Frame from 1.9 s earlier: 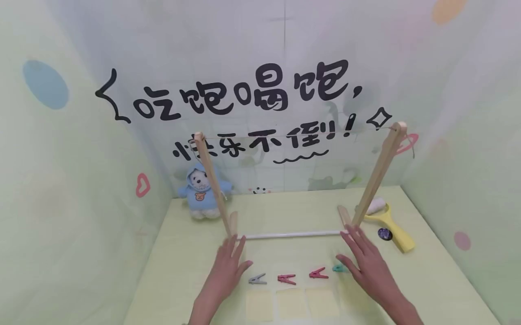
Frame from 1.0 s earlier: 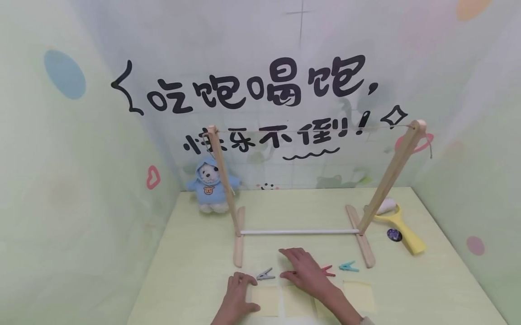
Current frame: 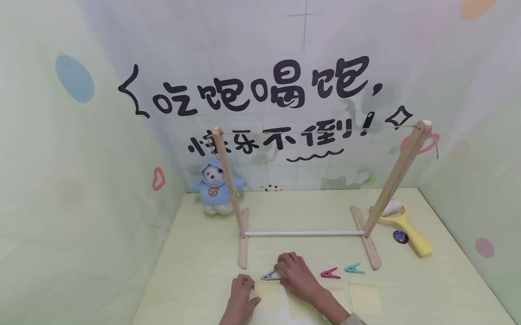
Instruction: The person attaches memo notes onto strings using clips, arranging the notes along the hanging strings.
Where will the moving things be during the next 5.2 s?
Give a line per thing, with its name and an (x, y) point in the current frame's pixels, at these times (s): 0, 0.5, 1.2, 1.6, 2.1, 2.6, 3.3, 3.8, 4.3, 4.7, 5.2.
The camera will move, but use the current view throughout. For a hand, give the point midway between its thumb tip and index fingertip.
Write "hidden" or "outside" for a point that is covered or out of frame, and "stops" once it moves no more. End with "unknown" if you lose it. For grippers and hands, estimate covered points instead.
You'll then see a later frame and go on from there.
gray clothespin: (269, 276) (272, 270) (278, 261) (288, 247) (285, 194) (284, 135) (272, 124) (265, 127) (261, 133) stops
yellow memo note: (269, 297) (268, 292) (267, 286) (267, 268) (267, 218) (268, 169) (269, 151) (266, 150) (264, 152) stops
left hand: (261, 297) (259, 293) (261, 288) (258, 265) (256, 218) (257, 167) (255, 149) (252, 146) (251, 147) (252, 152) (252, 152)
right hand: (279, 276) (277, 271) (278, 257) (289, 244) (288, 191) (288, 126) (275, 112) (264, 118) (259, 124) (260, 127) (292, 126)

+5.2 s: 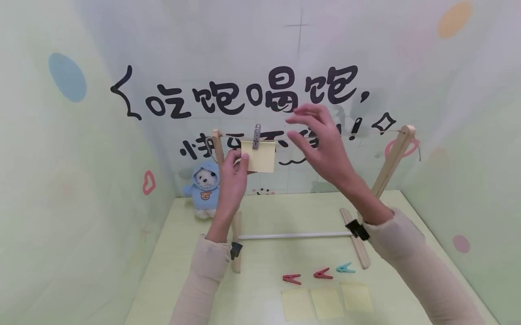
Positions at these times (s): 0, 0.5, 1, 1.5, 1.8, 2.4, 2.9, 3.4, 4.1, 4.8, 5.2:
red clothespin: (291, 279) (291, 279) (291, 279) (291, 279) (291, 279) (291, 279) (292, 276) (291, 277) (296, 271) (302, 262) (314, 243)
yellow memo note: (296, 305) (296, 305) (296, 305) (296, 305) (296, 305) (296, 305) (296, 301) (293, 301) (290, 294) (287, 288) (288, 262)
left hand: (248, 154) (252, 160) (260, 198) (280, 280) (286, 286) (289, 297) (287, 299) (286, 298) (281, 291) (280, 284) (280, 260)
right hand: (290, 128) (328, 199) (344, 223) (344, 231) (334, 233) (298, 268) (295, 277) (299, 281) (299, 270) (303, 258) (318, 243)

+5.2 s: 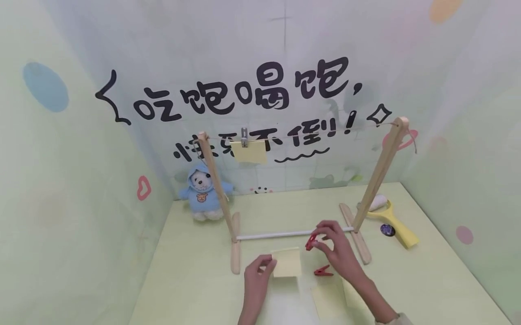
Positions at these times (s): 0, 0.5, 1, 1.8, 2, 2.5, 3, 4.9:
red clothespin: (311, 242) (321, 209) (316, 173) (298, 128) (295, 127) (286, 135) (285, 138) (279, 138)
yellow memo note: (286, 263) (289, 219) (292, 178) (289, 160) (288, 158) (288, 156) (287, 157) (282, 151)
left hand: (277, 260) (279, 218) (279, 174) (277, 157) (275, 155) (276, 153) (274, 152) (317, 278)
right hand: (314, 242) (325, 209) (324, 169) (303, 118) (298, 119) (287, 128) (283, 132) (360, 245)

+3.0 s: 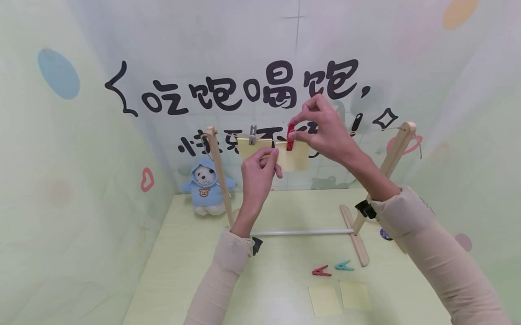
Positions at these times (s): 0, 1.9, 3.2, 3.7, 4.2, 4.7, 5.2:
red clothespin: (322, 272) (322, 272) (322, 272) (323, 269) (322, 267) (326, 262) (334, 255)
yellow memo note: (325, 301) (325, 301) (325, 296) (323, 291) (318, 290) (323, 289) (326, 286)
left hand: (281, 151) (317, 278) (318, 298) (315, 295) (310, 295) (316, 293) (317, 286)
right hand: (292, 131) (362, 246) (333, 273) (333, 274) (329, 273) (330, 262) (336, 253)

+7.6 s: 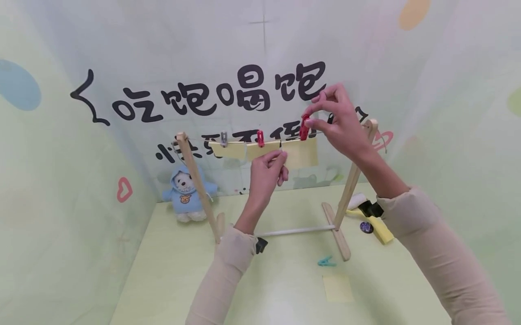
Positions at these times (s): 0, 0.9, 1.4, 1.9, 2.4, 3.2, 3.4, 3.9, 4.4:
red clothespin: (304, 127) (298, 134) stops
left hand: (290, 153) (290, 152) (289, 153) (290, 157) (291, 168) unknown
right hand: (306, 117) (298, 128) (306, 124) (336, 158) (351, 222) (358, 244) (349, 247) (332, 259) (329, 264)

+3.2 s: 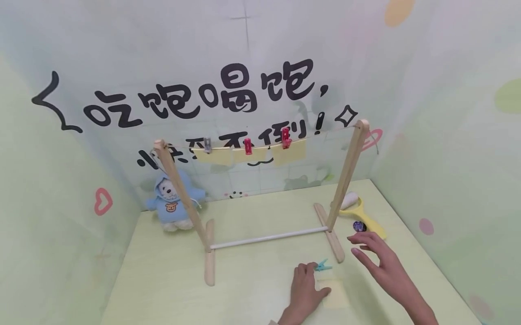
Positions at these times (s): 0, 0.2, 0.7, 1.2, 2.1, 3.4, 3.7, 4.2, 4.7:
teal clothespin: (323, 266) (323, 266) (321, 266) (320, 266) (320, 262) (331, 189) (332, 155) (328, 127) (324, 130)
yellow memo note: (336, 294) (336, 294) (331, 295) (328, 295) (325, 292) (319, 223) (325, 189) (326, 158) (325, 153)
right hand: (352, 248) (343, 250) (326, 262) (323, 268) (326, 266) (337, 187) (338, 149) (335, 116) (329, 121)

